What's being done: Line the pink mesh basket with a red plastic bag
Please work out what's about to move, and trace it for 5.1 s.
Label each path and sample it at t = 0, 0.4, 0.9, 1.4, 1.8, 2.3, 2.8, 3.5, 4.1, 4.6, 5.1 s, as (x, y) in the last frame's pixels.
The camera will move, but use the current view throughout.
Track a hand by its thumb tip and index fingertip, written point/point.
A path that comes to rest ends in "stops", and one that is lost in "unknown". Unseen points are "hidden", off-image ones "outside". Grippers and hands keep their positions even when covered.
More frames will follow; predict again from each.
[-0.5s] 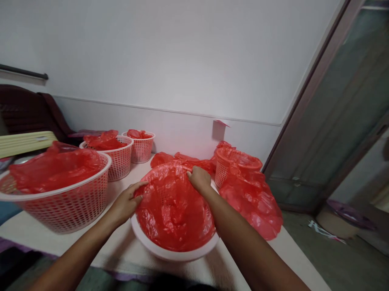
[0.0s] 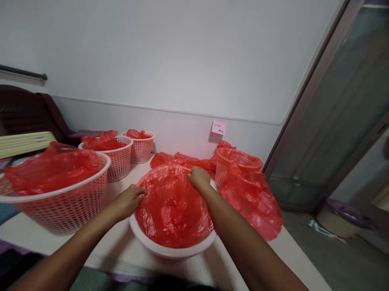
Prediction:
red plastic bag: (173, 206) (173, 204) (171, 204) (169, 203) (172, 202) (172, 201) (172, 201) (173, 201) (175, 201) (175, 201) (180, 203)
left hand: (144, 195)/(148, 197) (142, 194)/(148, 191) (140, 196)/(146, 192) (140, 196)/(146, 192) (142, 196)/(150, 191) (141, 196)/(148, 191) (141, 195)/(148, 191) (142, 195)/(148, 191) (141, 195)/(148, 190) (145, 190)/(149, 190) (153, 196)/(154, 190)
right hand: (189, 174)/(192, 174) (191, 173)/(193, 174) (202, 173)/(200, 180) (207, 178)/(206, 185) (206, 179)/(211, 184) (211, 180)/(214, 189) (211, 182)/(214, 189) (215, 188)/(213, 197) (219, 201)/(219, 205) (221, 214)/(222, 216) (216, 237)/(208, 236)

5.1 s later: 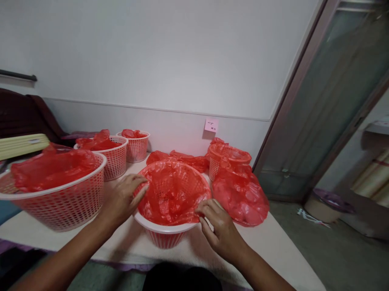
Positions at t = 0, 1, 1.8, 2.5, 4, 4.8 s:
left hand: (147, 188)/(149, 183) (171, 220)/(165, 223) (136, 223)/(136, 226) (136, 201)/(134, 205) (148, 216)/(144, 209) (178, 225)/(169, 222)
right hand: (203, 219)/(195, 218) (204, 217)/(203, 221) (203, 225)/(199, 229) (204, 227)/(198, 230) (205, 223)/(198, 217) (189, 226)/(180, 218)

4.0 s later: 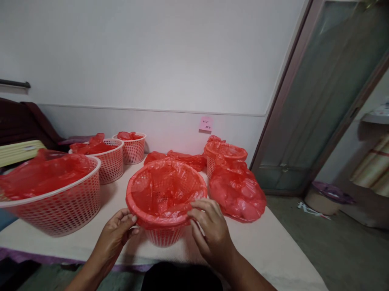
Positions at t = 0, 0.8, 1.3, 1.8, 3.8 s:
pink mesh basket: (166, 204) (166, 205) (166, 204) (171, 203) (171, 215)
red plastic bag: (167, 192) (165, 194) (166, 197) (170, 195) (170, 210)
left hand: (140, 217)/(137, 210) (169, 224)/(162, 222) (171, 231)/(164, 235) (160, 239)/(158, 224) (173, 207)/(168, 200)
right hand: (195, 221)/(188, 216) (181, 225)/(171, 217) (203, 213)/(201, 213) (208, 207)/(203, 207) (195, 243)/(198, 247)

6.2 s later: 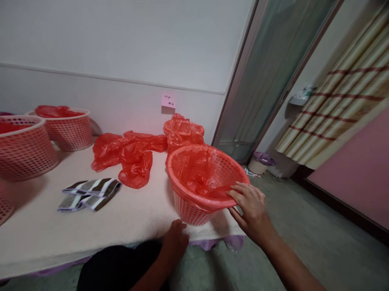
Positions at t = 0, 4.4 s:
red plastic bag: (204, 175) (213, 173)
left hand: (185, 235)/(186, 225) (128, 219)/(132, 221)
right hand: (230, 203)/(227, 194) (115, 221)/(119, 218)

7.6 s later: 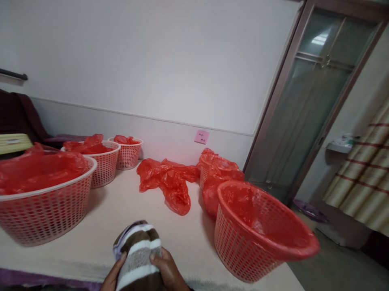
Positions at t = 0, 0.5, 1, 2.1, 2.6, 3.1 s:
striped cloth: (139, 257) (144, 260) (141, 261) (120, 255) (136, 244) (140, 244)
right hand: (150, 258)/(146, 248) (161, 243)/(155, 241) (158, 245)/(150, 243) (155, 250)/(153, 248) (144, 267)/(138, 252) (146, 267)/(144, 238)

